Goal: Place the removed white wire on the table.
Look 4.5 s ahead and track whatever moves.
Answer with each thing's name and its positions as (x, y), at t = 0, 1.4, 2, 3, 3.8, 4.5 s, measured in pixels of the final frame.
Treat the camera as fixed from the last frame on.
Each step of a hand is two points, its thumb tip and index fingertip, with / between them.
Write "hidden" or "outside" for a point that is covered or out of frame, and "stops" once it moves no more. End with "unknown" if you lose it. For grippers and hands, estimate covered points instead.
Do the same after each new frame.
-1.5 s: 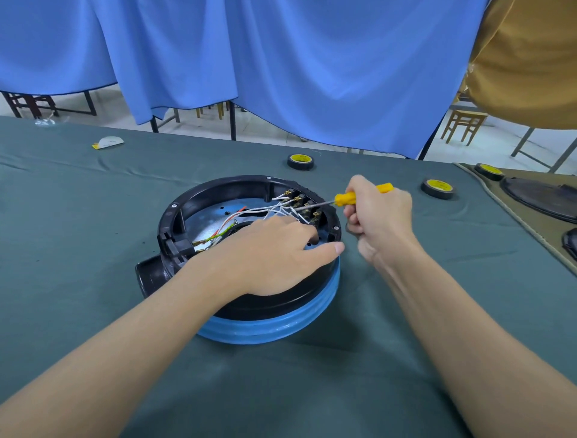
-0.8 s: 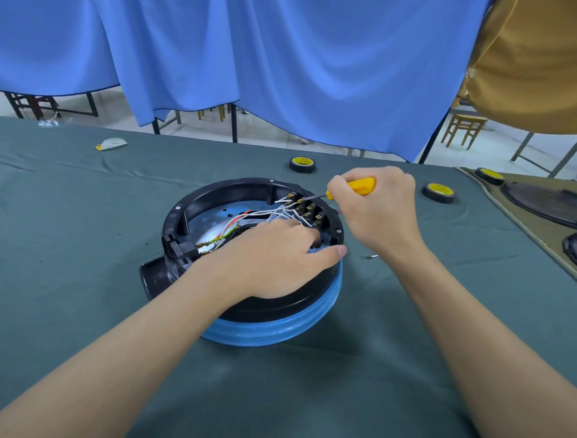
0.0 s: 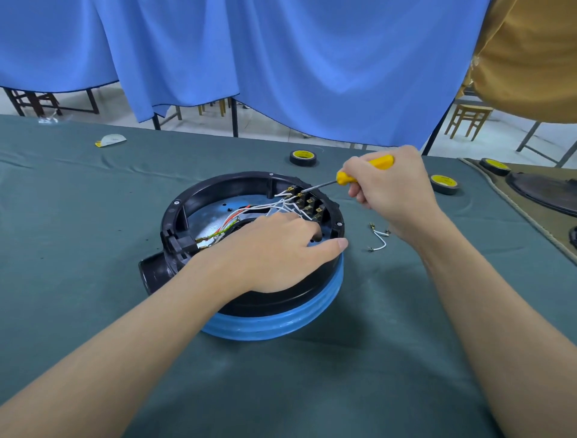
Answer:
yellow-handled screwdriver: (347, 176) (364, 167) (359, 168) (344, 167) (420, 171) hidden
longer white wire: hidden hidden (265, 188) (303, 167) (370, 184) (409, 231)
left hand: (344, 237)/(311, 250) (270, 157)/(251, 184) (281, 203)/(265, 215) (290, 176)/(287, 158) (364, 240)/(354, 213) (349, 244)/(356, 207)
right hand: (350, 168)/(347, 188) (365, 157)/(359, 174) (362, 157)/(353, 176) (298, 157)/(305, 173) (383, 174)/(393, 191) (418, 260)/(433, 276)

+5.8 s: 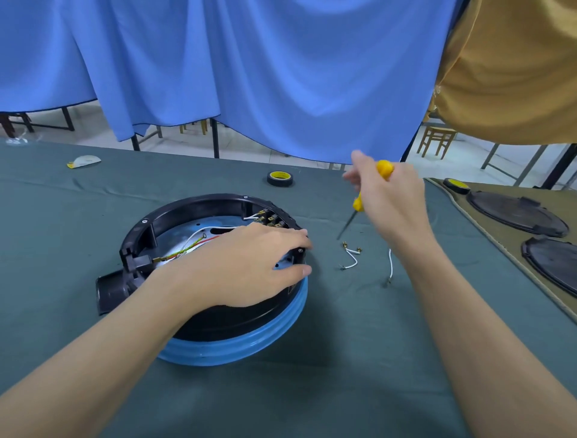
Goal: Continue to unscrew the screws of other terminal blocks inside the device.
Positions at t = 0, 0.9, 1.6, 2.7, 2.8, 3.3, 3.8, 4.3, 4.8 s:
yellow-handled screwdriver: (360, 202) (303, 204) (294, 202) (294, 203) (296, 204) (299, 201) (292, 202) (309, 203) (305, 198)
left hand: (313, 264)/(318, 244) (322, 274)/(306, 222) (298, 306)/(308, 233) stops
right hand: (357, 154)/(352, 192) (302, 190)/(298, 207) (294, 188)/(306, 205) (285, 196)/(293, 213) (285, 198)/(289, 214) (304, 192)/(298, 211) (289, 187)/(289, 211) (314, 196)/(313, 207) (310, 187)/(304, 206)

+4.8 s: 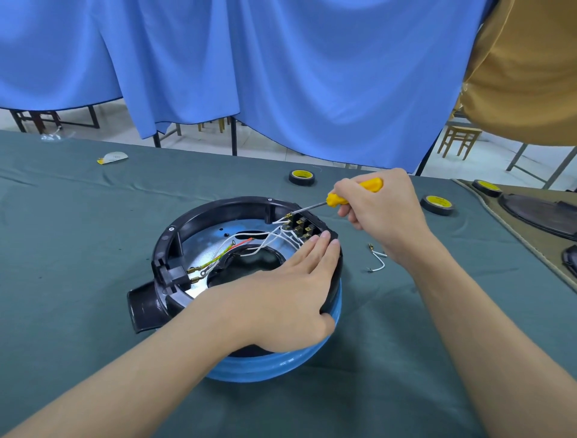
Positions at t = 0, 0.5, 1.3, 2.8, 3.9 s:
yellow-handled screwdriver: (335, 198) (332, 198) (318, 197) (338, 196) (327, 201)
right hand: (341, 187)/(335, 206) (337, 187)/(336, 211) (316, 185)/(329, 200) (343, 189)/(346, 195) (334, 189)/(335, 214)

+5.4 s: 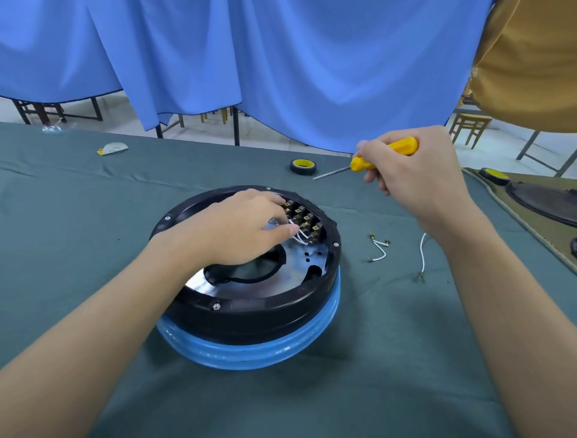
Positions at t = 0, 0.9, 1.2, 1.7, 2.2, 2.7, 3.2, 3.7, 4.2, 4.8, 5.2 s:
yellow-handled screwdriver: (362, 163) (381, 129) (362, 150) (373, 185) (356, 217) (390, 167) (365, 178) (341, 181) (338, 193) (333, 194) (331, 203)
round black and blue device housing: (246, 275) (246, 275) (246, 275) (246, 275) (244, 275) (244, 276) (243, 275) (230, 278) (234, 272) stops
short white wire with brass terminals: hidden (293, 195) (327, 185) (346, 200) (344, 228) (343, 251) stops
left hand: (298, 224)/(291, 232) (281, 179)/(290, 182) (305, 167)/(326, 163) (339, 212)/(339, 207) (342, 244)/(333, 229) (350, 257)/(341, 236) (317, 319)/(346, 234) (326, 293)/(335, 220) (314, 314)/(328, 228) (328, 295)/(346, 222) (326, 294)/(341, 221)
right hand: (367, 147)/(359, 169) (369, 120)/(378, 137) (346, 166)/(332, 172) (350, 203)/(355, 212) (346, 233)/(346, 245) (363, 163)/(371, 192) (384, 102)/(354, 179) (337, 160)/(339, 175) (333, 182)/(339, 189) (329, 188)/(327, 196) (328, 199)/(324, 199)

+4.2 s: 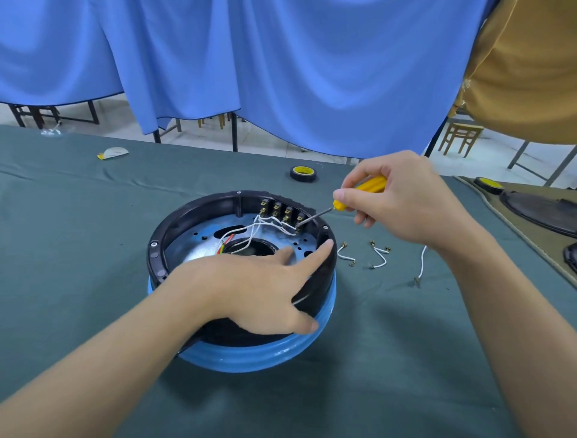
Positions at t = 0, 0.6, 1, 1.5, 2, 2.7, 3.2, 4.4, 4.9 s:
yellow-handled screwdriver: (343, 201) (337, 202) (335, 210) (337, 204) (338, 210) (337, 202) (336, 208) (336, 202) (337, 203)
left hand: (318, 320)/(332, 236) (333, 301)/(350, 230) (330, 301)/(344, 229) (325, 298)/(346, 230) stops
right hand: (338, 190)/(343, 198) (333, 196)/(331, 204) (332, 207)/(327, 206) (339, 193)/(333, 204) (335, 202)/(338, 212) (337, 193)/(333, 203) (336, 197)/(337, 210) (336, 193)/(329, 201) (336, 194)/(333, 204)

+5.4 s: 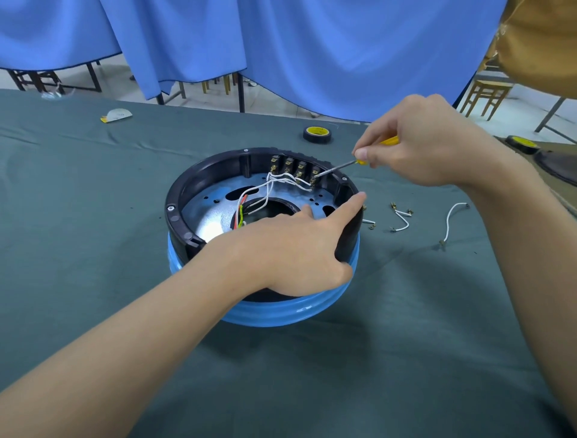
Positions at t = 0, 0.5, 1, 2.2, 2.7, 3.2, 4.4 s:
yellow-handled screwdriver: (362, 159) (359, 171) (359, 164) (343, 158) (336, 161) (346, 155) (335, 142)
right hand: (359, 150)/(358, 161) (354, 159)/(351, 171) (357, 153)/(354, 166) (338, 146)/(342, 164) (344, 152)/(335, 160) (342, 142)/(336, 157) (332, 116)/(355, 137)

